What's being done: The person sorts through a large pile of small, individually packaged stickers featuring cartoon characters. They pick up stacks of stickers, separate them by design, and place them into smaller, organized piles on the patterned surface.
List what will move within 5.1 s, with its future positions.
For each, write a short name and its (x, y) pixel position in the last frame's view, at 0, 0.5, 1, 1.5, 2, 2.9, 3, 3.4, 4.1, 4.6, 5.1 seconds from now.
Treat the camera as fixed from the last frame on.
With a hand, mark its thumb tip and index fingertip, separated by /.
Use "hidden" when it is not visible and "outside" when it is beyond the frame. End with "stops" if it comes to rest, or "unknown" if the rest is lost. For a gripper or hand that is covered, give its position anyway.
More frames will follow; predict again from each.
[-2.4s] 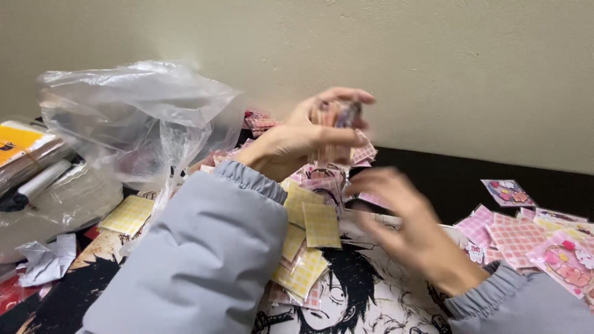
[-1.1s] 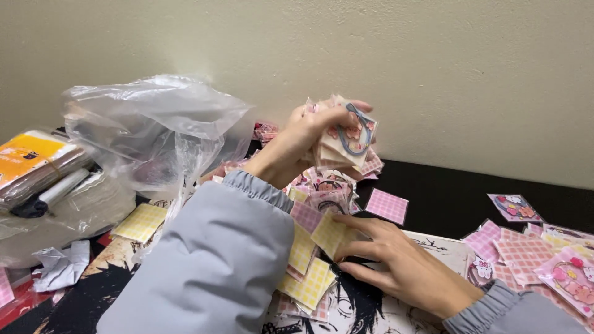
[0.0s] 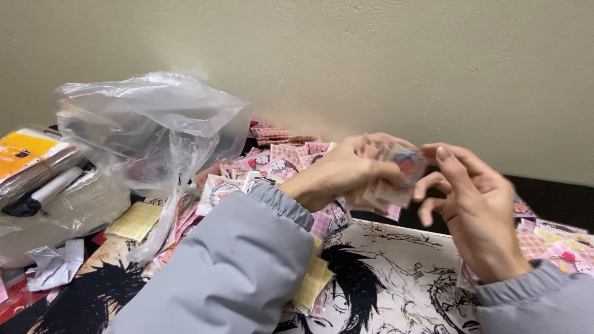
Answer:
stack of sticker packets: (385, 174) (348, 147) (362, 144) (324, 111) (356, 125) (413, 183) (409, 182) (393, 188) (410, 248) (418, 250) (421, 258)
yellow gingham packet with blue ring: (401, 169) (357, 142) hidden hidden hidden hidden hidden hidden hidden hidden hidden
pink gingham bunny packet: (390, 212) (383, 203) (430, 139) (333, 103) (364, 117) (397, 157) (376, 150) hidden hidden hidden hidden
yellow gingham packet: (311, 281) (311, 281) (311, 281) (311, 281) (306, 274) hidden hidden hidden (445, 236) (437, 243) (437, 259)
left hand: (405, 179)/(416, 155) (369, 145)/(379, 120) (411, 130)/(398, 121) (339, 99)/(357, 72) (373, 115)/(393, 87) (445, 169)/(472, 141) (434, 175)/(472, 137) (414, 205)/(418, 159) (447, 260)/(454, 228) (443, 257)/(448, 217) (440, 259)/(441, 214)
right hand: (440, 155)/(424, 155) (390, 219)/(391, 212) (460, 148)/(453, 144) (301, 300)/(292, 227) (310, 267)/(307, 239) (353, 256)/(355, 258) (378, 275)/(376, 276) (458, 260)/(439, 227) (445, 254)/(450, 226) (397, 299)/(445, 197) (404, 308)/(437, 212)

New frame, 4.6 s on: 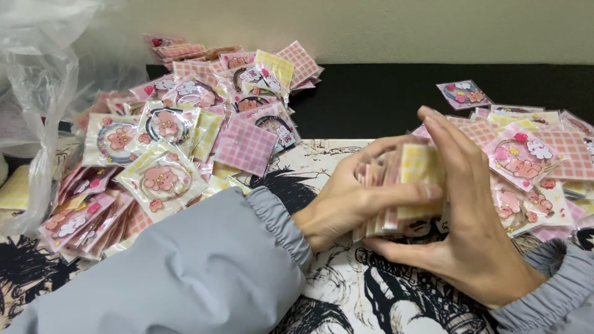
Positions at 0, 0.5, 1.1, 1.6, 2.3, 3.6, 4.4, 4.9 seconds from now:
stack of sticker packets: (394, 190) (398, 199) (399, 199) (411, 203) (407, 203) (391, 194) (414, 209) (413, 184)
yellow gingham packet: (420, 181) (420, 200) (428, 200) (449, 204) hidden (452, 196) outside (582, 138)
salmon gingham packet: hidden hidden hidden hidden hidden hidden (438, 212) (440, 182)
left hand: (428, 197)/(424, 144) (423, 200)/(416, 142) (433, 205)/(429, 154) (417, 171)/(424, 148) (444, 209)/(443, 178) (406, 201)/(443, 183) (446, 207)/(458, 175) (442, 176)/(457, 160)
right hand: (373, 246)/(427, 120) (381, 252)/(416, 142) (371, 258)/(408, 134) (385, 251)/(422, 142) (379, 259)/(411, 132) (421, 223)/(400, 150) (551, 122)/(541, 114) (496, 156)/(483, 118)

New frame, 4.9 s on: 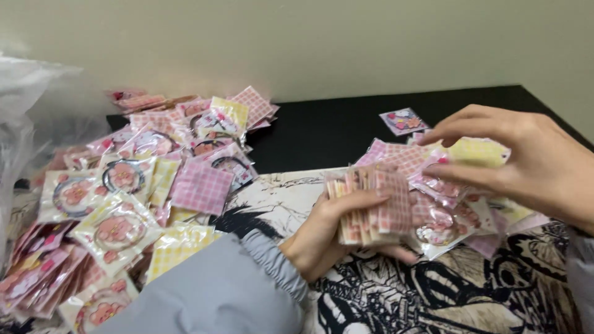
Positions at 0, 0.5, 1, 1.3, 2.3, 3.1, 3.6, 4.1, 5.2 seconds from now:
stack of sticker packets: (368, 206) (359, 207) (357, 210) (366, 210) (365, 215) (504, 326) (474, 285) (451, 255) (341, 194)
pink gingham bunny packet: hidden hidden hidden hidden (393, 193) hidden hidden hidden (383, 162)
salmon gingham packet: (392, 201) (378, 204) (388, 204) (403, 193) (445, 144) stops
left hand: (389, 198)/(403, 180) (385, 195)/(406, 182) (383, 197)/(404, 181) (388, 195)/(411, 184) (390, 207)/(396, 207) outside/(522, 234) unknown
right hand: (434, 174)/(420, 143) (383, 263)/(404, 147) (405, 228)/(417, 179) (413, 216)/(430, 177) (479, 154)/(490, 128) outside outside (392, 200)/(390, 188) (413, 202)/(405, 171)

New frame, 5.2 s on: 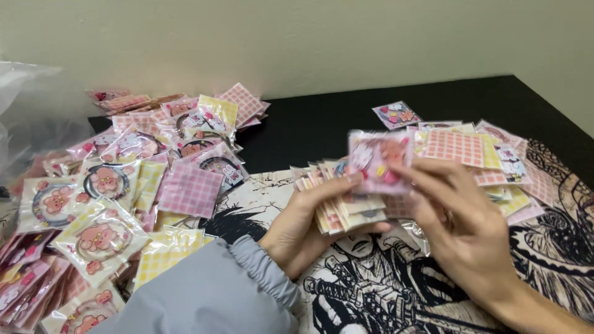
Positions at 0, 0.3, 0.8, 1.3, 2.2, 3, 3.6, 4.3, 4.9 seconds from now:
stack of sticker packets: (339, 197) (336, 198) (340, 203) (349, 213) (348, 208) (346, 207) (361, 224) (379, 238) (386, 243)
yellow gingham packet with blue ring: hidden (359, 189) hidden hidden (438, 162) (445, 158) (440, 154) stops
pink gingham bunny packet: (381, 162) (446, 149) (410, 172) stops
cream packet with blue ring: hidden hidden hidden hidden (369, 200) (367, 200) (380, 215) hidden hidden
left hand: (357, 184)/(370, 183) (349, 182)/(359, 181) (355, 189)/(363, 186) (375, 209)/(394, 200) (372, 193)/(392, 193) (372, 190)/(378, 193) (389, 223)/(406, 202) (401, 201)/(423, 206) (415, 242)/(426, 217)
right hand: (412, 203)/(403, 171) (480, 142)/(465, 146) (501, 134)/(490, 130) (380, 251)/(386, 196) (423, 198)/(451, 161) (419, 178)/(439, 157) (384, 269)/(401, 203) (372, 280)/(380, 183) (377, 281)/(381, 194)

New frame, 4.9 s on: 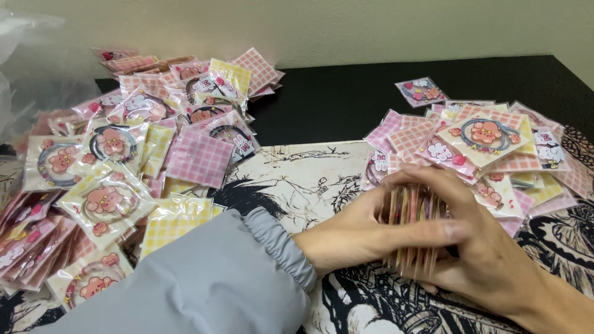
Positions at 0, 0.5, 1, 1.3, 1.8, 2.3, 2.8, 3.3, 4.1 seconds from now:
stack of sticker packets: (413, 227) (407, 212) (366, 185) (372, 188) (373, 193) (370, 187) (362, 177) (367, 184) (369, 187)
cream packet with blue ring: hidden (428, 200) (408, 174) (459, 131) (472, 127) (400, 104) stops
pink packet with black ring: hidden hidden hidden (397, 179) (400, 182) (404, 181) (409, 170) (503, 112) (485, 120)
left hand: (454, 226)/(458, 203) (425, 210)/(436, 193) (396, 167)/(420, 165) (394, 169)/(418, 179) (395, 169)/(404, 172) (396, 167)/(412, 167) (389, 164)/(409, 166) (387, 169)/(400, 164) (393, 173)/(400, 171)
right hand: (396, 265)/(411, 176) (389, 266)/(427, 157) (410, 210)/(431, 157) (451, 173)/(492, 124) (493, 146)/(504, 125) (410, 230)/(417, 174) (415, 212)/(420, 172) (481, 145)/(519, 111) (417, 232)/(427, 173)

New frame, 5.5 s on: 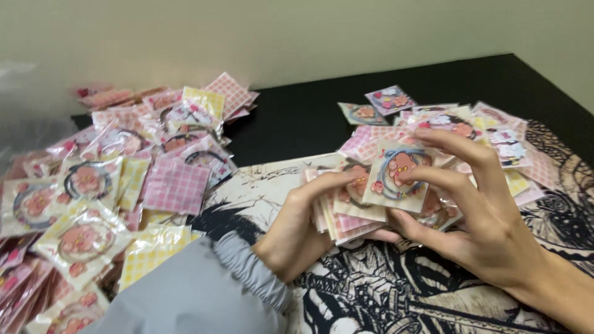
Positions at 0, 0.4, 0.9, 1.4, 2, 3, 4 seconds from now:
stack of sticker packets: (343, 204) (350, 200) (353, 198) (363, 208) (375, 225) (384, 226) (349, 187)
cream packet with blue beaded ring: (397, 176) (464, 126) (449, 132) (444, 131) stops
cream packet with dark ring: (357, 190) (367, 182) (365, 178) (378, 206) (387, 228) (399, 225) (401, 185)
left hand: (356, 175)/(384, 173) (351, 171)/(387, 181) (346, 152)/(400, 178) (374, 174)/(381, 157) (385, 208)/(385, 152) (381, 190)/(401, 171) (381, 197)/(385, 183)
right hand: (397, 217)/(406, 172) (445, 160)/(481, 127) (427, 174)/(448, 141) (372, 266)/(375, 189) (384, 265)/(390, 205) (384, 266)/(403, 214) (406, 194)/(409, 173)

